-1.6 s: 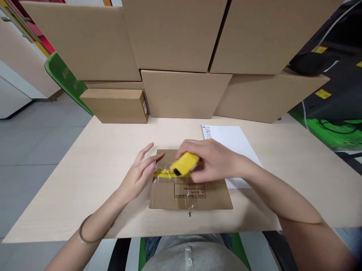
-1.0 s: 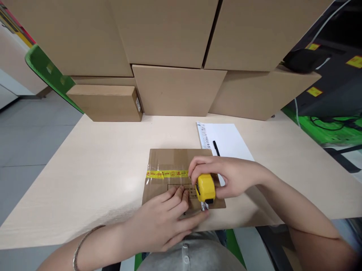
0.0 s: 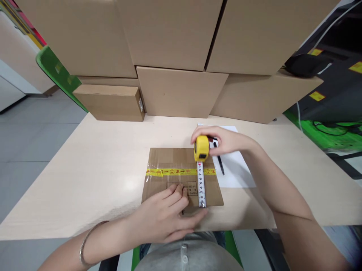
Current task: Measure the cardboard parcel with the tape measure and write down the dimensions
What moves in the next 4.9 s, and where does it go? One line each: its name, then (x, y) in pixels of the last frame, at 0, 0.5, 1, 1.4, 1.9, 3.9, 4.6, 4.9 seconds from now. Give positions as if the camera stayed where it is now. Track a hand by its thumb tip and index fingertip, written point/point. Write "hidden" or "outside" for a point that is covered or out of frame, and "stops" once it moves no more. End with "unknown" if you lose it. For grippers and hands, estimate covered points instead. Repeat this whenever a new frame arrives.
brown cardboard parcel with yellow tape: (182, 176) (181, 177) (187, 167) (191, 174) (194, 171) (178, 175) stops
yellow tape measure: (201, 148) (230, 157) (265, 163) (174, 151) (229, 154) (177, 170) stops
black pen: (220, 162) (220, 162) (220, 162) (220, 162) (220, 162) (220, 162) (243, 159) (240, 163)
left hand: (193, 231)/(206, 209) (150, 163)/(149, 151) (151, 185)/(146, 141) (157, 197)/(143, 151) (157, 195)/(157, 164) unknown
right hand: (205, 154)/(191, 147) (227, 162)/(229, 161) (268, 170)/(254, 158) (168, 165)/(169, 148) (228, 166)/(221, 151) (203, 143)/(209, 149) (218, 170)/(224, 167) (217, 174)/(222, 172)

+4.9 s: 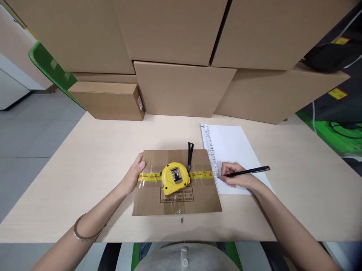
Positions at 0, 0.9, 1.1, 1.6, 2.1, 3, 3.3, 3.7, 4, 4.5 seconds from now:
yellow tape measure: (175, 178) (175, 178) (175, 178) (175, 178) (161, 173) (234, 165) (229, 165) (204, 165) (144, 174) (209, 205)
black pen: (247, 172) (243, 168) (240, 165) (210, 166) stops
left hand: (145, 158)/(152, 153) (145, 159)/(153, 154) (144, 159)/(153, 154) (144, 163)/(155, 158) (132, 159)/(154, 158) (145, 168)/(155, 159) (145, 167)/(155, 158) (144, 167)/(155, 158) (129, 158)/(153, 155) (182, 239)/(188, 207)
right hand: (220, 180)/(226, 177) (219, 179)/(227, 176) (218, 176)/(227, 176) (215, 155)/(221, 159) (154, 189)/(155, 163) (224, 174)/(227, 164) (221, 175)/(226, 169) (195, 176)/(201, 168) (148, 177)/(137, 170) (217, 210)/(199, 203)

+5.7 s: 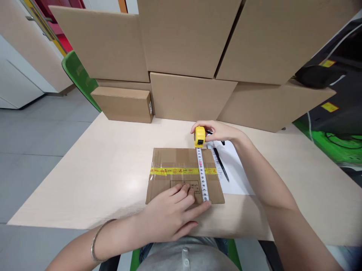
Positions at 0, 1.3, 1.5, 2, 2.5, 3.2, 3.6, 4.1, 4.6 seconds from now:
brown cardboard parcel with yellow tape: (184, 175) (195, 168) (199, 168) (193, 173) (196, 169) (197, 171) (190, 177) (187, 176) (184, 175)
yellow tape measure: (200, 137) (267, 187) (284, 174) (166, 155) (259, 167) (195, 152) (191, 133) (177, 176) (178, 174)
left hand: (199, 226)/(209, 202) (161, 178)/(159, 145) (161, 193)/(159, 153) (161, 193)/(149, 148) (161, 191)/(164, 160) (161, 192)/(157, 153) (156, 173)/(159, 149) unknown
right hand: (203, 139)/(193, 133) (268, 189)/(251, 176) (279, 177)/(268, 168) (160, 164)/(166, 155) (249, 176)/(249, 166) (190, 162)/(192, 150) (180, 147)/(183, 131) (169, 173)/(172, 166) (221, 164)/(230, 172)

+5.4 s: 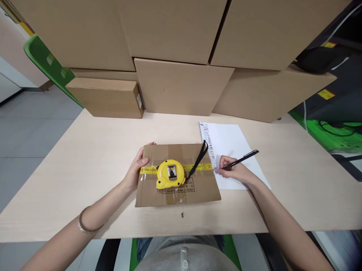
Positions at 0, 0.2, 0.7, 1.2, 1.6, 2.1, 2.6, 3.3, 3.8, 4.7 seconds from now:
yellow tape measure: (170, 174) (170, 174) (170, 174) (170, 174) (170, 174) (170, 174) (155, 165) (235, 159) (190, 160) (212, 185)
black pen: (239, 161) (241, 161) (240, 161) (238, 160) (219, 150) (218, 153) (215, 157) stops
left hand: (148, 158)/(153, 146) (149, 158)/(153, 147) (149, 158)/(153, 149) (148, 158)/(153, 149) (148, 157)/(153, 146) (148, 156)/(151, 141) (137, 151)/(153, 152) (146, 165)/(154, 151) (144, 163)/(154, 150) (181, 201)/(189, 196)
right hand: (214, 169)/(224, 170) (213, 169)/(225, 171) (213, 170)/(225, 171) (214, 170)/(226, 170) (214, 161)/(226, 169) (185, 175)/(185, 155) (147, 179)/(138, 159) (228, 169)/(223, 157) (186, 173)/(180, 161) (215, 193)/(204, 193)

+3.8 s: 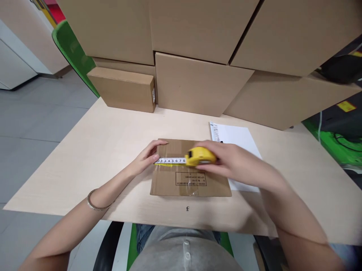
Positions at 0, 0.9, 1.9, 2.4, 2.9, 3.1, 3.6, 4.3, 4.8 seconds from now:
brown cardboard parcel with yellow tape: (191, 169) (191, 169) (191, 169) (191, 169) (191, 169) (191, 173) (206, 165) (204, 171) (203, 169)
yellow tape measure: (201, 157) (221, 183) (207, 128) (212, 166) (238, 161) (238, 170) (285, 165) (211, 158) (270, 165)
left hand: (157, 155)/(166, 144) (190, 194)/(198, 191) (193, 194)/(220, 195) (192, 196)/(220, 200) (160, 150)/(160, 138) (160, 145)/(165, 134) (166, 186)/(166, 157) (165, 192)/(169, 160) (166, 194)/(168, 162)
right hand: (199, 168)/(193, 156) (226, 190)/(216, 188) (212, 131)/(202, 128) (224, 166)/(208, 167) (238, 162)/(237, 162) (240, 169)/(235, 169) (283, 175)/(272, 157) (211, 169)/(209, 156) (268, 176)/(265, 164)

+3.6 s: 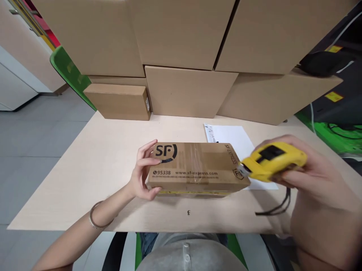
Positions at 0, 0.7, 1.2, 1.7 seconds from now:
yellow tape measure: (273, 160) (204, 159) (262, 161) hidden
left hand: (163, 191)/(160, 163) (163, 197)/(163, 166) stops
right hand: (268, 170)/(257, 154) (203, 170)/(201, 158) (260, 172)/(256, 160) unknown

